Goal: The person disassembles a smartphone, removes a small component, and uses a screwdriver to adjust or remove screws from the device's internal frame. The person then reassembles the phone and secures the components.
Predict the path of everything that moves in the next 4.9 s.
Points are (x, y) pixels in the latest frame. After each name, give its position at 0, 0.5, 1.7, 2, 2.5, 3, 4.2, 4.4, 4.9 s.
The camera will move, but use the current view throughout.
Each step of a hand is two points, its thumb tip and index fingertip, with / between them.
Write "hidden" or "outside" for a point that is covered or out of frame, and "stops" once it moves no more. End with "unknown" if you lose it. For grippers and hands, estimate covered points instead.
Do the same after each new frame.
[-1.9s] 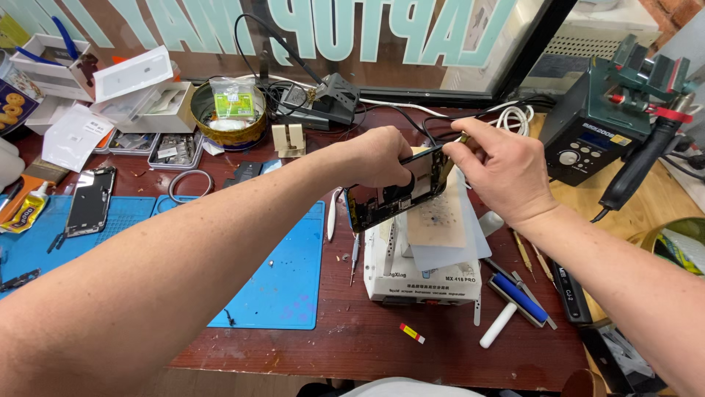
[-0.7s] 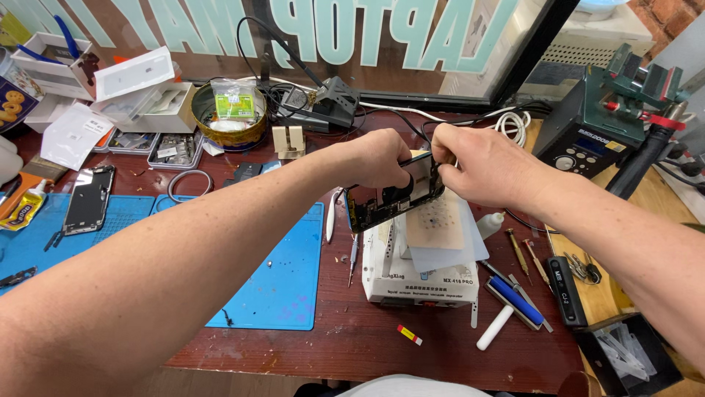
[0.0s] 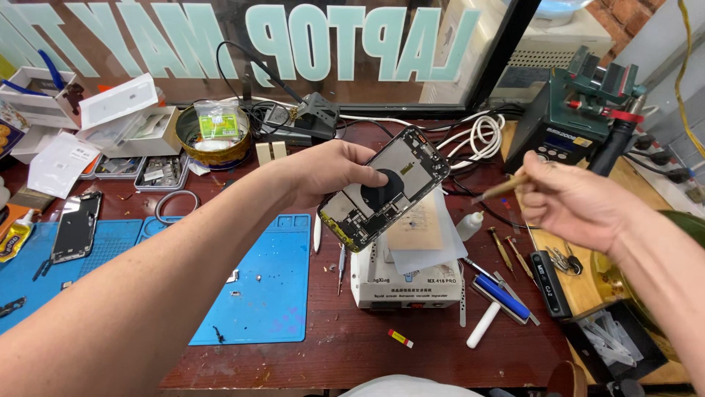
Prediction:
opened smartphone chassis: (383, 189) (386, 216) (438, 159) (438, 167) (436, 185) (452, 185) (430, 164) (428, 158) (422, 154)
brass precision screwdriver: (504, 187) (464, 197) (509, 208) (504, 222) (497, 224) (511, 228) (494, 200) (497, 195) (493, 194)
left hand: (384, 183)/(394, 182) (389, 214)/(399, 208) (416, 227)/(433, 195) (417, 229)/(427, 201) (407, 224)/(413, 217) (419, 212)/(429, 205) (456, 215)/(423, 172) (462, 211)/(427, 177) (457, 205)/(421, 171)
right hand: (526, 154)/(526, 175) (440, 204)/(449, 224) (480, 188)/(460, 199) (473, 206)/(453, 214) (470, 213)/(450, 205) (487, 213)/(469, 213) (469, 197)/(451, 184) (471, 192)/(450, 177) (467, 191)/(447, 175)

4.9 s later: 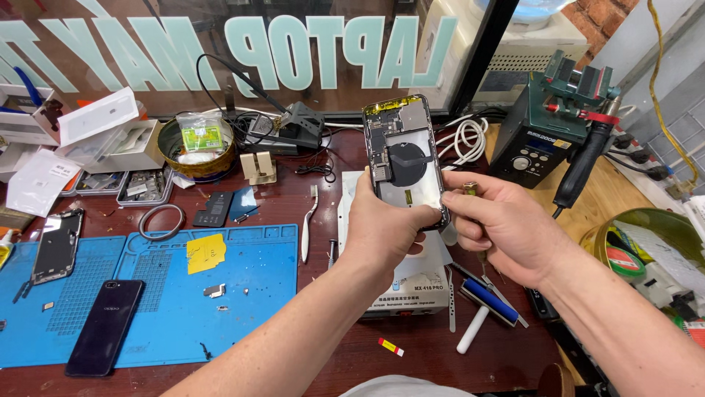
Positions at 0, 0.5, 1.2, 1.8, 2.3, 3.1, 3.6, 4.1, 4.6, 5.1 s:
opened smartphone chassis: (403, 163) (391, 166) (387, 169) (380, 172) (360, 170) (370, 171) (382, 175) (391, 182) (376, 175) (384, 171)
brass precision screwdriver: (473, 201) (450, 199) (444, 199) (436, 198) (413, 187) (417, 186) (435, 194) (441, 198) (429, 187) (440, 194)
left hand: (438, 212)/(403, 180) (424, 212)/(389, 180) (417, 215)/(389, 191) (399, 203)/(380, 184) (375, 197)/(361, 183) (387, 194)/(375, 178) (396, 202)/(388, 185) (403, 208)/(394, 194) (390, 204)/(383, 189) (400, 200)/(392, 186)
right hand: (448, 198)/(428, 183) (432, 204)/(411, 183) (428, 208)/(407, 186) (418, 211)/(404, 186) (402, 203)/(388, 181) (405, 202)/(390, 182) (420, 208)/(401, 191) (425, 202)/(413, 202) (415, 198)/(401, 195) (423, 212)/(403, 194)

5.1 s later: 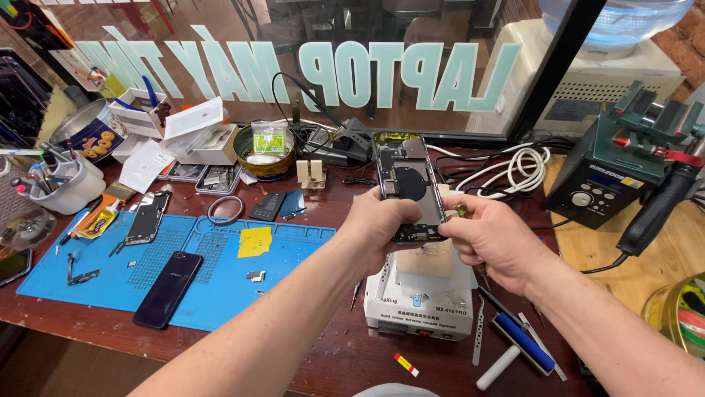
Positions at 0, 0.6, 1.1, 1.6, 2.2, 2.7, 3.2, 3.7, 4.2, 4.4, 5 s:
opened smartphone chassis: (408, 185) (410, 189) (424, 182) (416, 191) (414, 214) (410, 231) (416, 236) (411, 236) (423, 234) (418, 236) (415, 236)
brass precision screwdriver: (460, 213) (459, 215) (460, 217) (465, 223) (479, 242) (494, 238) (494, 232) (504, 254) (498, 239) (495, 237) (385, 211)
left hand: (419, 214)/(415, 200) (430, 226)/(421, 221) (440, 224)/(432, 212) (428, 231)/(425, 223) (414, 213)/(415, 214) (359, 221)/(374, 219) (360, 233)/(373, 234) (359, 221)/(371, 233) (367, 230)/(378, 232) (366, 232)/(378, 233) (359, 224)/(369, 235)
right hand: (440, 228)/(424, 209) (439, 230)/(428, 216) (446, 232)/(439, 218) (448, 229)/(441, 225) (458, 249)/(446, 235) (470, 230)/(468, 224) (467, 225)/(470, 221) (483, 227)/(486, 224) (470, 240)/(474, 237) (474, 239)/(476, 237) (412, 173)/(391, 200)

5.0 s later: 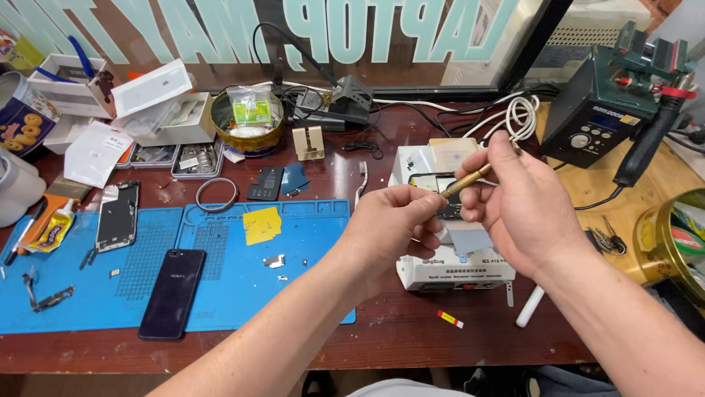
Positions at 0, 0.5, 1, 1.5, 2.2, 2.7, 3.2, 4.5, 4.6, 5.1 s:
brass precision screwdriver: (468, 180) (453, 193) (554, 200) (570, 180) (557, 172) (556, 170) (566, 170) (549, 172) stops
left hand: (440, 198)/(443, 208) (406, 205)/(407, 212) (442, 209)/(444, 221) (487, 176)/(484, 172) (489, 183)/(489, 181) (489, 184)/(489, 182) (454, 161)/(454, 152) (524, 240)/(497, 188) (523, 239)/(496, 188) (503, 234)/(496, 196)
right hand: (504, 135)/(472, 167) (508, 154)/(469, 175) (547, 187)/(530, 192) (563, 170)/(558, 174) (543, 164)/(538, 167) (534, 166)/(534, 166) (555, 161)/(546, 165) (544, 162)/(534, 166) stops

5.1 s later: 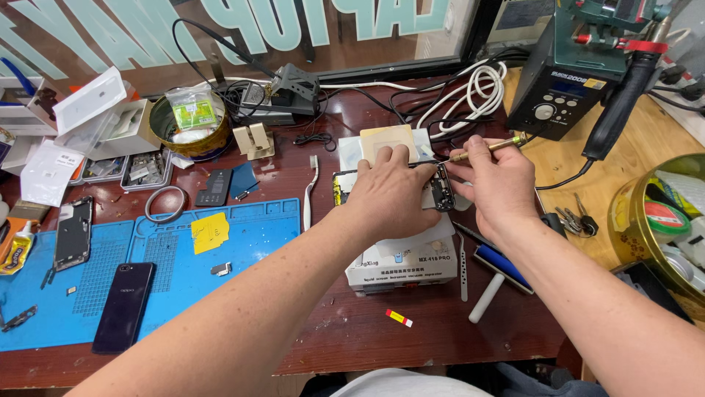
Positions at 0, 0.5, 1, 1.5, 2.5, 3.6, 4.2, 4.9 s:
brass precision screwdriver: (485, 149) (493, 147) (470, 113) (262, 216) (231, 246) (234, 95) (503, 37) (549, 37)
left hand: (432, 221)/(428, 179) (431, 217)/(427, 179) (388, 180)/(382, 167) (177, 227)/(180, 228) (151, 248)/(157, 247) (181, 145)/(203, 143) (383, 91)/(405, 98) (436, 92)/(458, 87)
right hand: (474, 139)/(467, 145) (484, 135)/(474, 143) (460, 100)/(447, 109) (247, 223)/(268, 188) (221, 251)/(232, 221) (213, 90)/(265, 36) (484, 31)/outside (531, 31)/outside

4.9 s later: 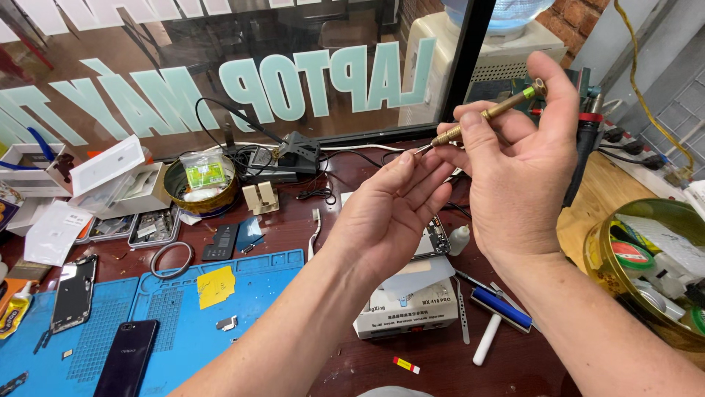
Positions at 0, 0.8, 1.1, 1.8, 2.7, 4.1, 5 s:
brass precision screwdriver: (483, 117) (473, 116) (475, 117) (411, 186) (407, 201) (418, 215) (417, 214)
left hand: (409, 153)/(425, 150) (407, 151)/(423, 149) (408, 151)/(425, 148) (381, 169)/(389, 175) (374, 170)/(393, 187) (396, 196)/(405, 199) (398, 194)/(405, 198)
right hand: (469, 113)/(528, 61) (461, 110)/(520, 60) (461, 112)/(515, 61) (418, 189)/(423, 175) (407, 204)/(404, 200) (416, 218)/(414, 212) (414, 217)/(412, 209)

